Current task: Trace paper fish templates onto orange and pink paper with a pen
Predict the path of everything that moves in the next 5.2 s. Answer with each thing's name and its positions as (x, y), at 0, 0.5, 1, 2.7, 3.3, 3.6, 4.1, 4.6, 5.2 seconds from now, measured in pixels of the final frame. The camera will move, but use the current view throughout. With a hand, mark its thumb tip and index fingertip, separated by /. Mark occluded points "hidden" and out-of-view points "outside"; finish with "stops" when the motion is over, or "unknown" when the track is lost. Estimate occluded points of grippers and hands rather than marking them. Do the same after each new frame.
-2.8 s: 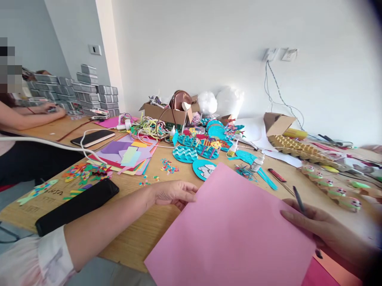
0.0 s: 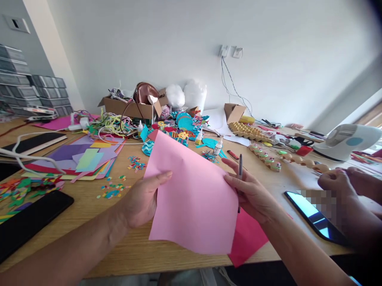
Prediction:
light pink paper sheet: (192, 197) (194, 223) (190, 208) (189, 207) (189, 207) (189, 207) (193, 203) (185, 196) (183, 197)
pen with black tip: (240, 181) (237, 210) (226, 201) hidden (236, 218) (236, 213) (235, 204) (208, 181) (194, 226)
white paper fish template: hidden (178, 161) (178, 161) (178, 161) (181, 161) (181, 161) (175, 149) (179, 203) (178, 223)
left hand: (173, 173)/(182, 169) (161, 190)/(156, 175) (163, 189)/(167, 182) (178, 169)/(179, 165) (176, 169)/(177, 165) (177, 167)/(177, 165) (172, 154)/(173, 148) (172, 206)/(175, 204) (173, 221)/(175, 219)
right hand: (222, 173)/(218, 162) (217, 208)/(212, 194) (214, 206)/(206, 190) unknown

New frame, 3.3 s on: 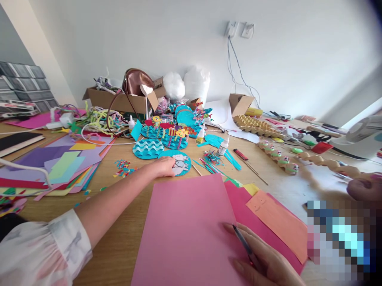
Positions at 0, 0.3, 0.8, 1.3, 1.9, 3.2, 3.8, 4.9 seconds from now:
light pink paper sheet: (188, 230) (188, 230) (192, 230) (183, 212) (179, 220) stops
pen with black tip: (252, 254) (252, 249) (252, 239) (212, 194) (193, 268) outside stops
white paper fish template: (178, 166) (178, 166) (169, 154) (173, 231) (171, 265) (159, 273) (158, 270) (158, 269)
left hand: (172, 175)/(173, 170) (173, 173)/(174, 170) (166, 160)/(167, 151) (164, 233)/(168, 230) (165, 257)/(168, 252) (140, 253)/(159, 264) (145, 256)/(158, 268) (148, 248)/(159, 262)

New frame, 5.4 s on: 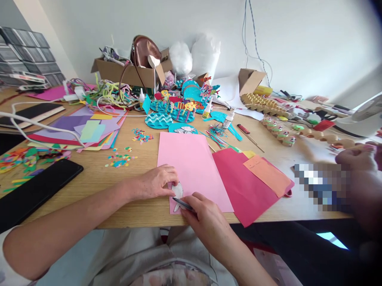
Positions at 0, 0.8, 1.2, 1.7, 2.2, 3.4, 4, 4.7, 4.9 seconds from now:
pen with black tip: (191, 210) (245, 204) (200, 202) (193, 205) (204, 185) (191, 179) stops
left hand: (175, 195)/(175, 190) (177, 206)/(175, 193) (173, 205)/(175, 193) (175, 204)/(181, 202) (175, 211)/(182, 198) stops
right hand: (184, 210)/(180, 209) (227, 177)/(219, 170) (186, 186)/(183, 184) (183, 188)/(177, 188) (185, 180)/(179, 179) (179, 187)/(176, 187) (180, 183)/(177, 184) (180, 187)/(176, 187) (179, 187)/(176, 187)

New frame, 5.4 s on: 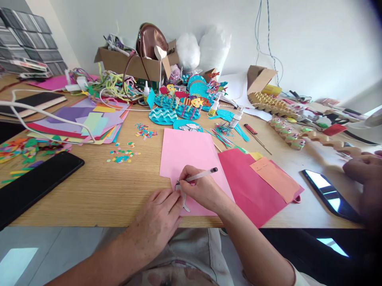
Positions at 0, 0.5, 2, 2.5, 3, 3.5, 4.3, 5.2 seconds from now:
left hand: (178, 212)/(187, 199) (180, 213)/(188, 202) (181, 210)/(183, 209) stops
right hand: (184, 184)/(181, 184) (184, 181)/(182, 182) (188, 177)/(185, 177) stops

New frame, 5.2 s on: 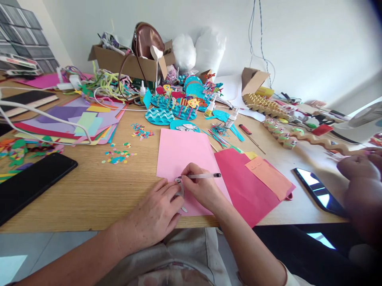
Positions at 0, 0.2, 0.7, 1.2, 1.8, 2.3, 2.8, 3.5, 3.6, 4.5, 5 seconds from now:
pen with black tip: (201, 176) (201, 177) (206, 188) (208, 193) (209, 198) (210, 204) (211, 212) (211, 219) (211, 219) (220, 230) (222, 224)
left hand: (178, 209)/(179, 210) (178, 209)/(180, 210) (177, 210)/(182, 207) (176, 211)/(183, 205) (176, 210)/(183, 204) (178, 210)/(184, 203) (177, 209)/(182, 205) (179, 205)/(179, 205) stops
right hand: (185, 177)/(184, 179) (186, 179)/(186, 181) (190, 186)/(191, 190) (191, 190)/(191, 194) (192, 194)/(191, 198) (191, 197)/(191, 201) (190, 204)/(189, 208) (191, 209)/(189, 213) (191, 210)/(189, 214) (197, 218)/(195, 222) (198, 216)/(198, 223)

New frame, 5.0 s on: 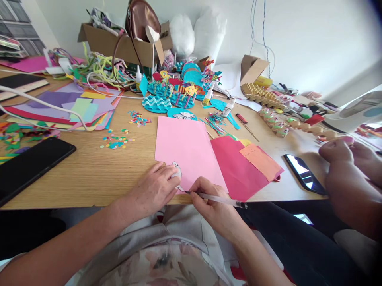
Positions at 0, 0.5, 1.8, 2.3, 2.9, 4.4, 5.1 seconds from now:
pen with black tip: (215, 199) (213, 199) (215, 198) (209, 195) (208, 196) (203, 197) (207, 194)
right hand: (194, 193)/(194, 198) (191, 193)/(191, 198) (192, 192)/(192, 197) (188, 191)/(187, 194) (187, 191)/(186, 195) (182, 196)/(179, 197) (187, 191)/(186, 194)

